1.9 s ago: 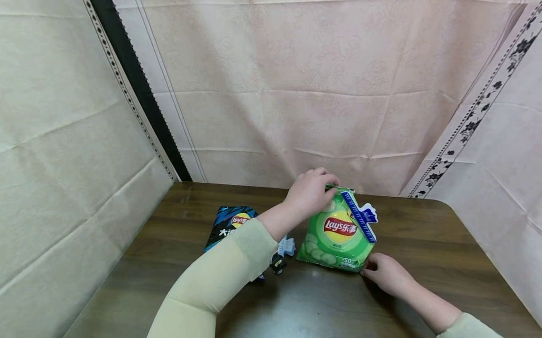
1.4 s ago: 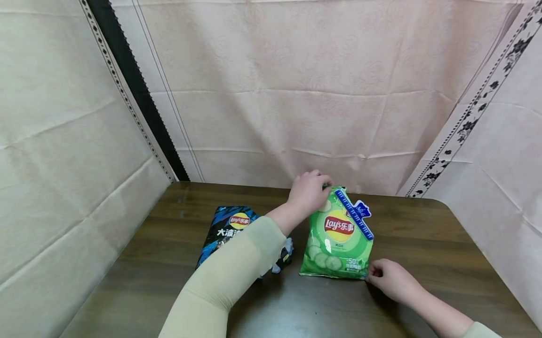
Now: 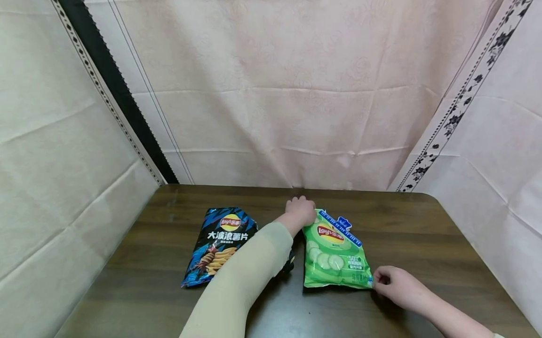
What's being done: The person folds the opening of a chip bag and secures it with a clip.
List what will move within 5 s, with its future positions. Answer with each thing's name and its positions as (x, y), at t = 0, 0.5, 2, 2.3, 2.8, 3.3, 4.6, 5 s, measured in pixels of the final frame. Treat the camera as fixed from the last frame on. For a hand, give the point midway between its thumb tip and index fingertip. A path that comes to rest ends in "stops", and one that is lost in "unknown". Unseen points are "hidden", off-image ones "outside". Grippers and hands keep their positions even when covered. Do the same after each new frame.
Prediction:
left hand: (313, 211) (311, 215) (290, 233) (277, 235) (261, 232) (243, 220) (226, 206) (225, 205)
right hand: (373, 286) (373, 283) (349, 257) (346, 257) (341, 255) (327, 254) (270, 280) (259, 286)

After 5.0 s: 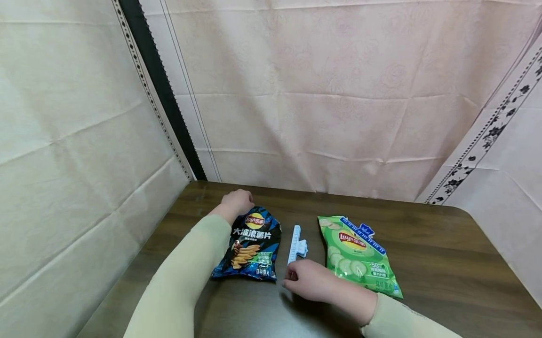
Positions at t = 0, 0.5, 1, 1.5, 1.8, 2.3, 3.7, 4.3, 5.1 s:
right hand: (281, 284) (275, 284) (271, 282) (271, 284) (272, 285) (272, 286) (270, 279) (271, 274) (271, 273)

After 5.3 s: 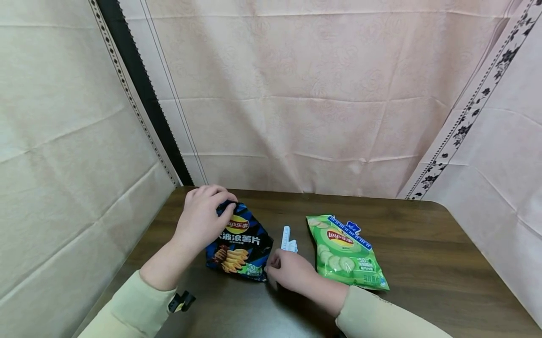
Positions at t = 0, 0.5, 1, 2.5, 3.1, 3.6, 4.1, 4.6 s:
right hand: (265, 268) (270, 245) (268, 240) stops

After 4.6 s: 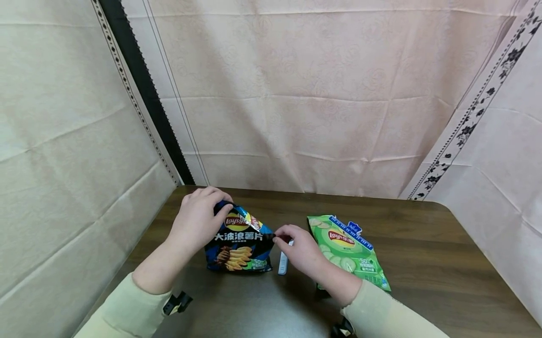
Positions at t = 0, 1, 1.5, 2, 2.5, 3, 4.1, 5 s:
right hand: (272, 239) (270, 234) (270, 234) (273, 235) (283, 234) (287, 236) (292, 245) (290, 232)

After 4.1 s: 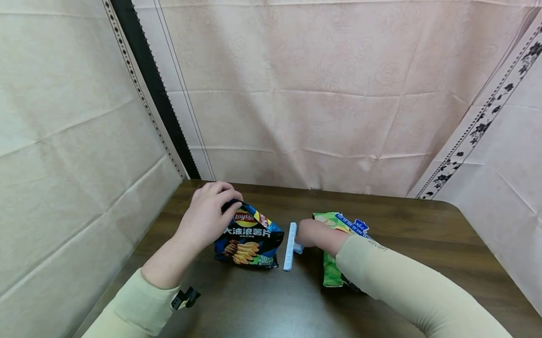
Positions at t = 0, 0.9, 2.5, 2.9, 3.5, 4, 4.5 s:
light blue bag clip: (291, 246) (298, 246) (296, 245) (292, 235) (296, 221) stops
right hand: (298, 241) (295, 229) (291, 235) (291, 228) (299, 216) (301, 220) (303, 221)

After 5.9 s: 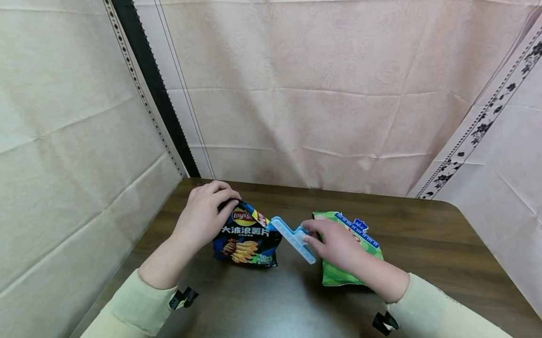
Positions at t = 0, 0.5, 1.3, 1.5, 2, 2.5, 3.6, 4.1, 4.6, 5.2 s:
light blue bag clip: (295, 239) (290, 239) (281, 232) (281, 231) (281, 231) (279, 230) (269, 222) stops
right hand: (299, 234) (294, 234) (285, 227) (284, 226) (284, 227) (284, 226) (272, 219) stops

